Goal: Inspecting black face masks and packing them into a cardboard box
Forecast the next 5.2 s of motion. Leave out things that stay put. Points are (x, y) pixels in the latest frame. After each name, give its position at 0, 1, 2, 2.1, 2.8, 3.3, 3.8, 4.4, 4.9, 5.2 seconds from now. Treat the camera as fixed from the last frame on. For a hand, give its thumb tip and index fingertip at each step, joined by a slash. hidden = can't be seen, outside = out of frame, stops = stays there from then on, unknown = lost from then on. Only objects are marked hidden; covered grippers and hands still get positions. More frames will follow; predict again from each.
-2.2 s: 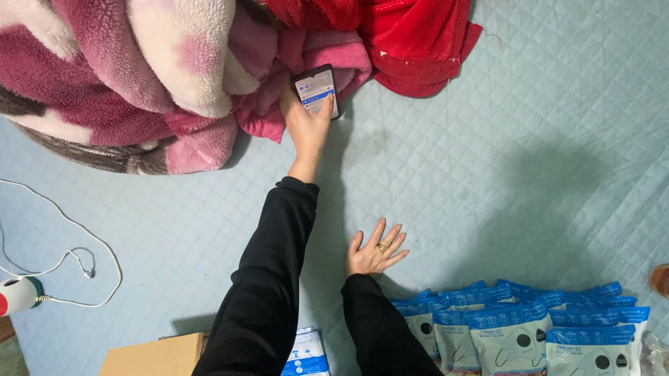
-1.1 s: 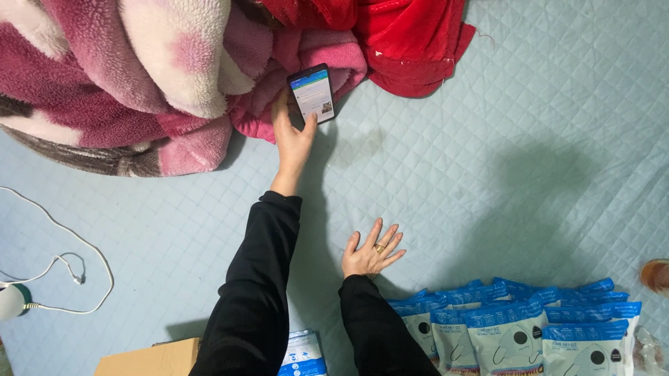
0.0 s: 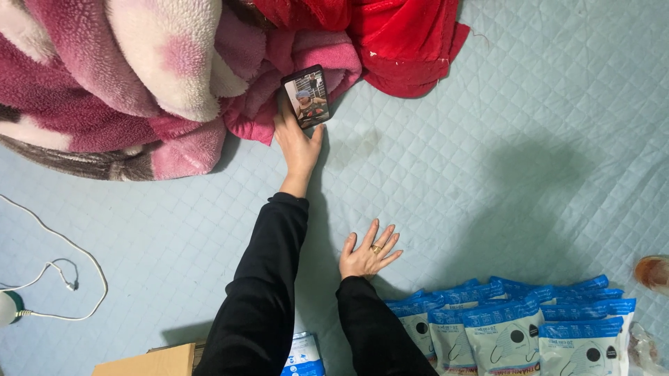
left hand: (323, 126)/(282, 99) (318, 122)/(277, 90) (289, 74)/(285, 72) (290, 75)/(288, 75) (301, 113)/(289, 89) (301, 111)/(288, 92) (303, 114)/(292, 94) (309, 115)/(289, 90) (304, 106)/(290, 92) (307, 99)/(292, 90)

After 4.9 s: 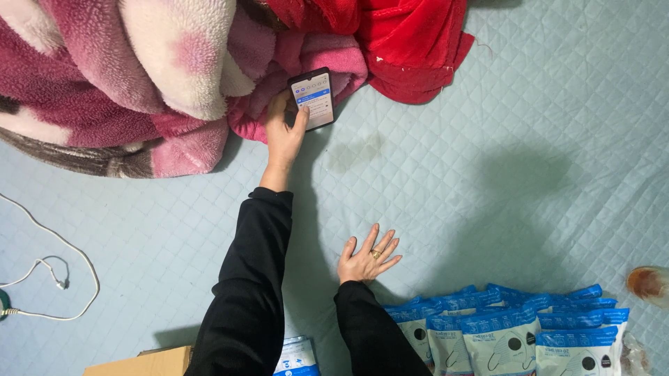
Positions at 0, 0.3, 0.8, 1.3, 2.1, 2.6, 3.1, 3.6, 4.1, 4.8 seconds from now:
left hand: (308, 108)/(295, 93) (312, 101)/(297, 91) (313, 109)/(289, 87) (315, 118)/(289, 92) (313, 112)/(289, 93) (313, 109)/(291, 94) (321, 117)/(290, 93) (294, 89)/(285, 78) (309, 119)/(295, 93) (307, 119)/(294, 101)

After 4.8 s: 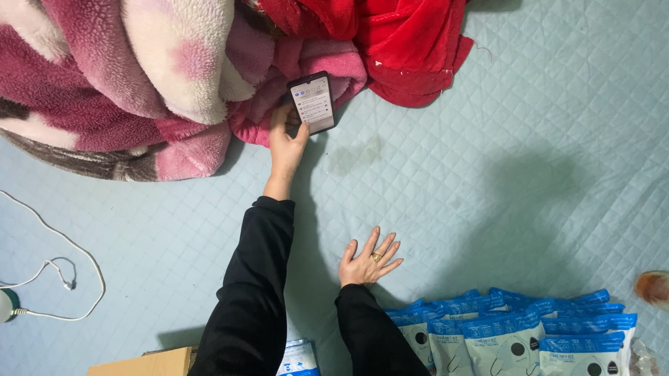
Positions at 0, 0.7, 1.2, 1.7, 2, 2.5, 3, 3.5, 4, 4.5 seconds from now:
left hand: (308, 123)/(296, 105) (315, 117)/(280, 89) (322, 99)/(292, 71) (321, 89)/(302, 71) (322, 81)/(305, 72) (311, 183)/(280, 167) outside outside outside outside
right hand: (354, 240)/(378, 228) (353, 240)/(377, 228) (352, 240)/(377, 228) (352, 240)/(377, 228) (353, 241)/(377, 229) (353, 242)/(379, 230) (485, 288)/(522, 286) outside/(473, 365) outside outside

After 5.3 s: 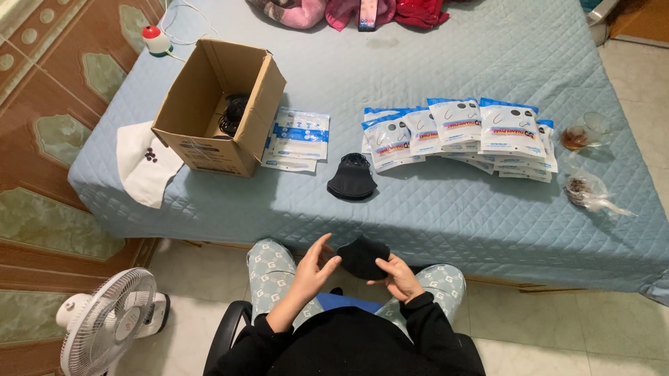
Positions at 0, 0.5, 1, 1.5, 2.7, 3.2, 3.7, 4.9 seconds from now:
small bunch of black face masks: (364, 258) (345, 269) (351, 264) (389, 246) (418, 203) (409, 202) (377, 214) (408, 194)
left hand: (338, 257)/(331, 235) (326, 266)/(324, 249) (329, 265)/(328, 255) (332, 238)/(335, 231) (324, 194)/(320, 183) (329, 209)/(329, 201) (357, 225)/(353, 204) (329, 185)/(328, 176)
right hand: (376, 260)/(368, 253) (355, 261)/(341, 258) (360, 255)/(347, 253) (381, 244)/(376, 237) (407, 202)/(415, 205) (411, 205)/(407, 202) (379, 220)/(374, 222) (410, 207)/(412, 206)

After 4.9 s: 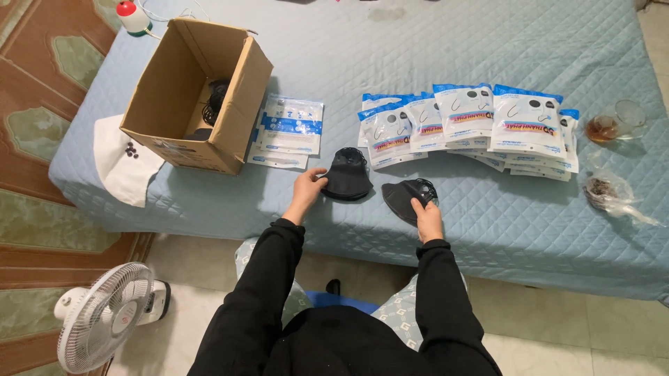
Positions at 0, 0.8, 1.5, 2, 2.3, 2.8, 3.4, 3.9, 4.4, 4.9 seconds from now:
thick stack of black face masks: (347, 176) (349, 173) (347, 185) (339, 188) stops
small bunch of black face masks: (409, 200) (368, 194) (392, 202) (371, 219) (367, 222) (397, 203) (405, 195) (404, 196) (399, 197) (396, 197)
black face mask: hidden hidden hidden hidden hidden (349, 203) (347, 169) (345, 189) hidden hidden
left hand: (327, 180)/(326, 170) (349, 200)/(335, 157) (348, 211)/(332, 167) (355, 220)/(351, 200) (345, 223)/(345, 208) (330, 207)/(333, 200) (326, 172)/(326, 163) (324, 190)/(325, 182) (357, 195)/(358, 184) (375, 204)/(371, 188)
right hand: (414, 203)/(417, 201) (375, 187)/(372, 183) (405, 199)/(396, 193) (382, 217)/(372, 211) (378, 222)/(370, 217) (408, 201)/(402, 197) (411, 197)/(411, 190) (409, 196)/(411, 191) (408, 195)/(409, 192) (404, 194)/(405, 193)

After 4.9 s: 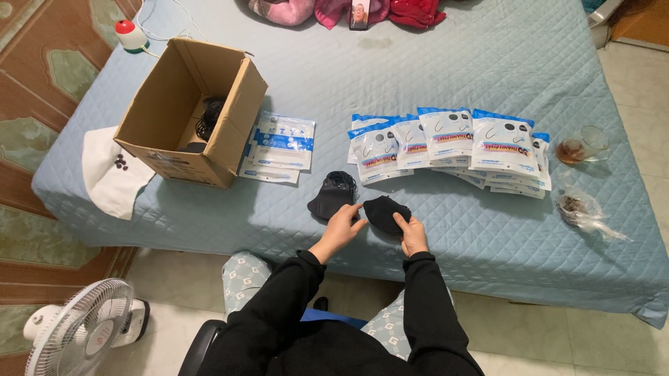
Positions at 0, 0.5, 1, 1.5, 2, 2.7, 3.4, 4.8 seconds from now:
small bunch of black face masks: (386, 214) (385, 216) (381, 219) (380, 221) (382, 219) (381, 219) (359, 228) hidden
black face mask: hidden hidden (374, 212) (362, 193) (334, 201) (334, 203) hidden hidden
left hand: (366, 220)/(362, 204) (371, 219)/(365, 210) (359, 216)/(359, 214) (339, 197)/(342, 190) (315, 205)/(315, 195) (313, 206)/(310, 197) (346, 226)/(346, 217) (329, 211)/(331, 202)
right hand: (393, 211)/(395, 210) (388, 211)/(391, 212) (388, 213)/(389, 213) (391, 212)/(389, 211) (393, 214)/(393, 209) (392, 213)/(392, 207) (368, 220)/(366, 217) (344, 215)/(352, 200)

